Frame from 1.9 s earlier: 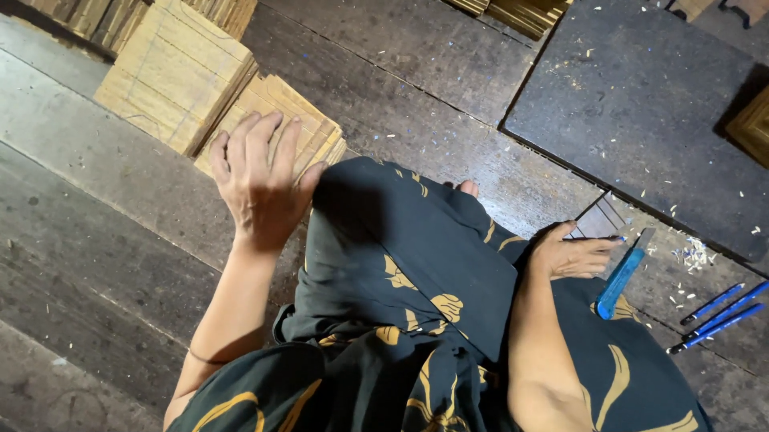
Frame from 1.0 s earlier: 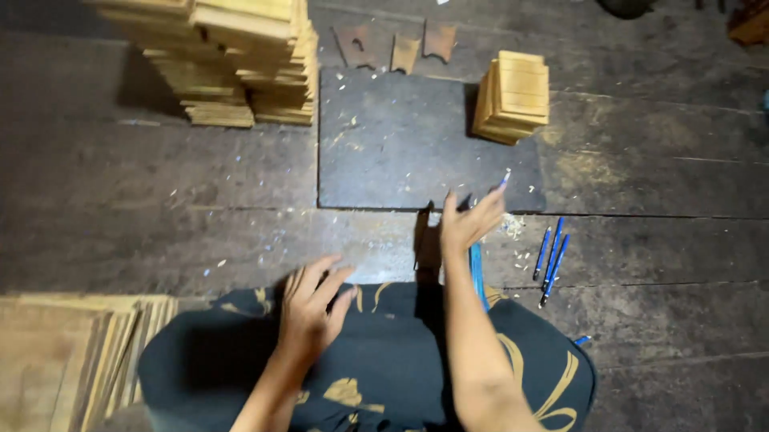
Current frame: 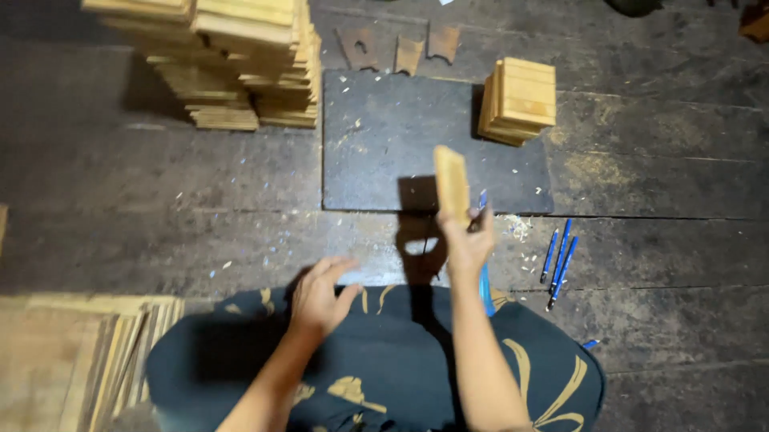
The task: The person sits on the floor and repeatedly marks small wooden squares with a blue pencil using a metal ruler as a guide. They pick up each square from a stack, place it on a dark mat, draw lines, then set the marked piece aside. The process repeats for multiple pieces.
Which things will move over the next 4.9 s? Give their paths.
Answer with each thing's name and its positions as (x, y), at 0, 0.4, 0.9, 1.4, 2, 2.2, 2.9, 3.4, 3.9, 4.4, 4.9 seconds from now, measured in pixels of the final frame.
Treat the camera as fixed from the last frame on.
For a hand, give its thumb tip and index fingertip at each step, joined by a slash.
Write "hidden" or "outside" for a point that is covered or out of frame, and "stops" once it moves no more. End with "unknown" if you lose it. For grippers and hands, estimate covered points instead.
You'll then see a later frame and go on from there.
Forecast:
wooden square: (452, 186) (382, 252) (376, 248) (377, 246) stops
lined tracing template: (441, 247) (441, 247) (441, 247) (444, 243) (382, 247) (382, 248) (384, 247) stops
blue pencil: (482, 204) (410, 253) (447, 253) (463, 252) (409, 245) (407, 255) (410, 255) (406, 254) (402, 253) (415, 251) (400, 220)
left hand: (359, 286)/(356, 264) (358, 278)/(358, 259) (365, 279)/(360, 245) (369, 282)/(368, 246) (363, 277)/(361, 237) (374, 289)/(366, 237) (366, 282)/(368, 239) (377, 287)/(370, 238) (377, 279)/(374, 241) (384, 272)/(382, 239) (384, 268)/(383, 237)
right hand: (440, 214)/(468, 210) (361, 283)/(413, 255) (411, 264)/(451, 250) (423, 260)/(469, 251) (374, 268)/(414, 244) (386, 279)/(412, 253) (395, 279)/(418, 253) (390, 277)/(411, 252) (389, 273)/(406, 250) (417, 257)/(419, 248) (408, 227)/(404, 222)

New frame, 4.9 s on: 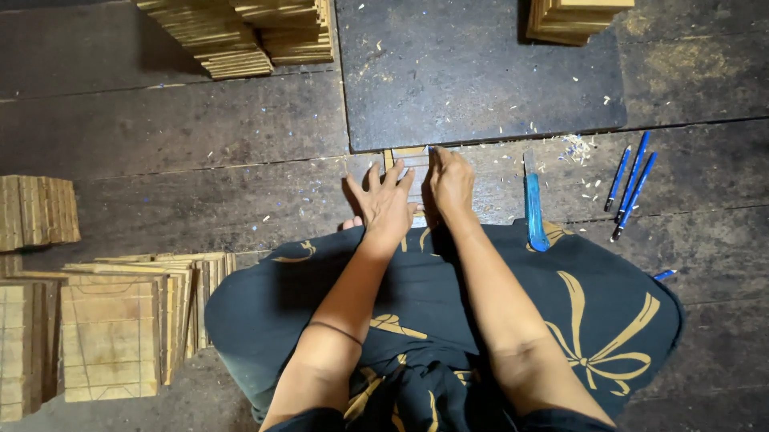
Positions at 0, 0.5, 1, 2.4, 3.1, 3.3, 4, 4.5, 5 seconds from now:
blue pencil: (429, 152) (441, 213) (427, 151) hidden (398, 231) (395, 180) (405, 235) (413, 152) (393, 150)
left hand: (414, 207)/(410, 174) (413, 206)/(409, 173) (413, 206)/(409, 172) (391, 145)/(414, 76) (385, 149)/(416, 73) (395, 157)/(413, 73) (395, 162)/(388, 87) (400, 162)/(364, 104) (394, 162)/(363, 103)
right hand: (438, 159)/(433, 154) (450, 218)/(443, 216) (440, 162)/(434, 159) (389, 182)/(385, 183) (405, 247)/(401, 231) (394, 201)/(390, 190) (415, 251)/(416, 233) (422, 154)/(418, 150) (405, 153)/(402, 151)

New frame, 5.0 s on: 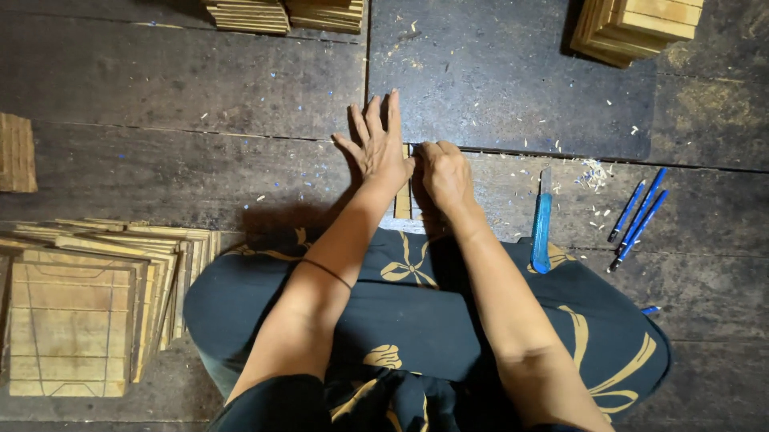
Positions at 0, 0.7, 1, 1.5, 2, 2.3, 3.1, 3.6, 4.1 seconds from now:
blue pencil: (413, 149) (424, 147) (431, 144) (438, 143) (425, 152) (441, 222) (403, 236) (427, 216) (436, 231)
left hand: (413, 162)/(392, 94) (405, 162)/(393, 93) (406, 163)/(394, 93) (411, 163)/(394, 93) (399, 170)/(393, 91) (411, 166)/(393, 90) stops
right hand: (427, 155)/(423, 152) (439, 156)/(435, 159) (446, 156)/(441, 159) (456, 158)/(449, 157) (450, 167)/(453, 162) (455, 226)/(452, 215) (408, 246)/(409, 239) (430, 230)/(429, 215) (440, 244)/(442, 241)

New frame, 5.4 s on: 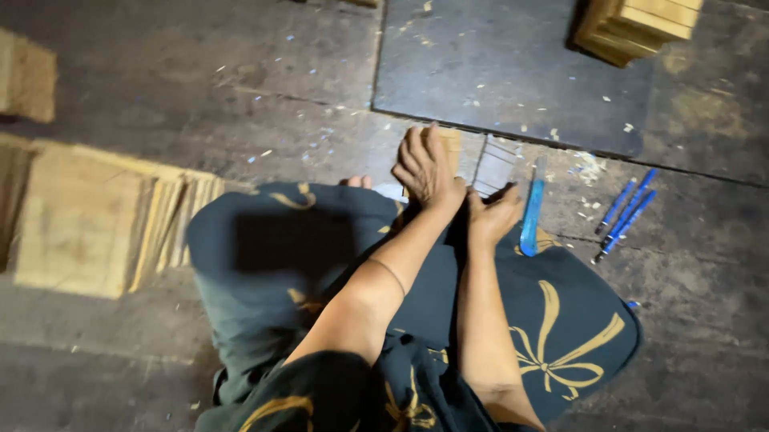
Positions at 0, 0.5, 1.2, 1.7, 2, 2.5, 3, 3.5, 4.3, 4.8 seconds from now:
wooden square: (441, 156) (251, 185) (80, 221) (82, 229) stops
wooden square: (663, 12) (663, 12) (663, 12) (663, 12) (663, 12) outside (436, 165) (422, 157) stops
lined tracing template: (495, 167) (496, 173) (496, 173) (496, 173) (496, 173) (496, 173) (496, 173) (496, 173) (438, 163) (420, 158)
blue pencil: (505, 190) (507, 192) (507, 193) (574, 140) (711, 34) (691, 48) (480, 183) (455, 178) (462, 173) (444, 174)
left hand: (461, 180)/(432, 128) (255, 262)/(189, 155) (104, 256)/(100, 231) (269, 228)/(255, 218) (338, 212)/(339, 194) (343, 202)/(344, 182) (429, 167)/(415, 142) (408, 190)/(407, 148) (407, 193)/(400, 134) (401, 175)/(400, 142)
right hand: (471, 194)/(508, 188) (474, 187)/(511, 189) (476, 189)/(516, 186) (519, 140)/(577, 137) (615, 36)/(715, 31) (629, 31)/(691, 42) (420, 193)/(468, 178) (425, 197)/(465, 173) (422, 188)/(465, 172) (424, 196)/(448, 169)

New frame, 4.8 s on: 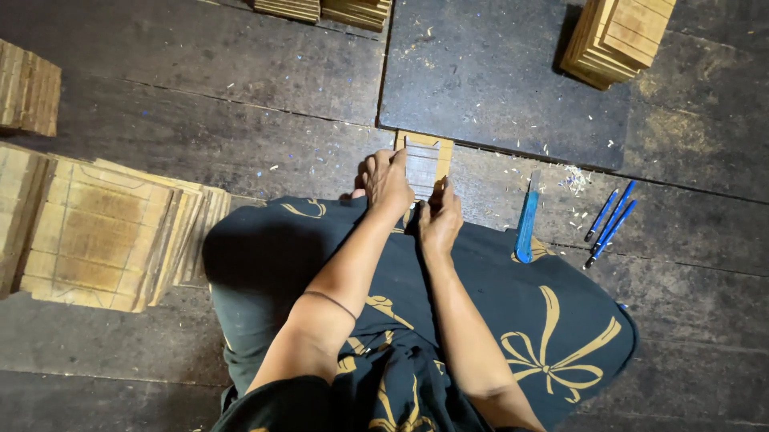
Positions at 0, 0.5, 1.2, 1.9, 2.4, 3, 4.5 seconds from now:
blue pencil: (445, 184) (442, 180) (453, 159) (439, 215) (449, 145) (430, 225) hidden
left hand: (405, 184)/(403, 153) (410, 183)/(406, 151) (423, 196)/(421, 158) (423, 195)/(422, 156) (426, 195)/(423, 156) (423, 193)/(423, 156) (418, 146)/(453, 69)
right hand: (425, 204)/(448, 178) (426, 199)/(448, 175) (456, 166)/(457, 158) (441, 219)/(432, 215) (457, 156)/(451, 150) (432, 231)/(426, 227) (401, 202)/(401, 195)

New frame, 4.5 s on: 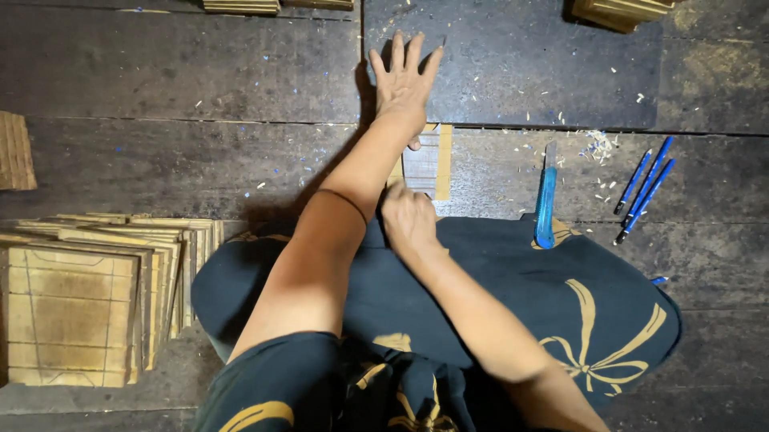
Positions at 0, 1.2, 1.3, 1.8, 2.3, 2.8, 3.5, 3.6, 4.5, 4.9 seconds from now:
blue pencil: hidden (416, 219) (436, 212) (434, 141) (408, 127) (412, 125) hidden hidden (446, 186) (422, 205)
left hand: (411, 142)/(438, 46) (405, 138)/(421, 83) (415, 133)/(419, 125) (412, 200)/(409, 157) (411, 203)/(406, 174) (400, 192)/(404, 181) (395, 186)/(403, 174) stops
right hand: (401, 204)/(399, 197) (421, 239)/(419, 226) (439, 224)/(442, 208) (445, 145)/(441, 140) (414, 133)/(411, 131) (426, 135)/(422, 138) (446, 134)/(445, 138) (448, 132)/(449, 137) (447, 194)/(444, 184) (426, 213)/(422, 204)

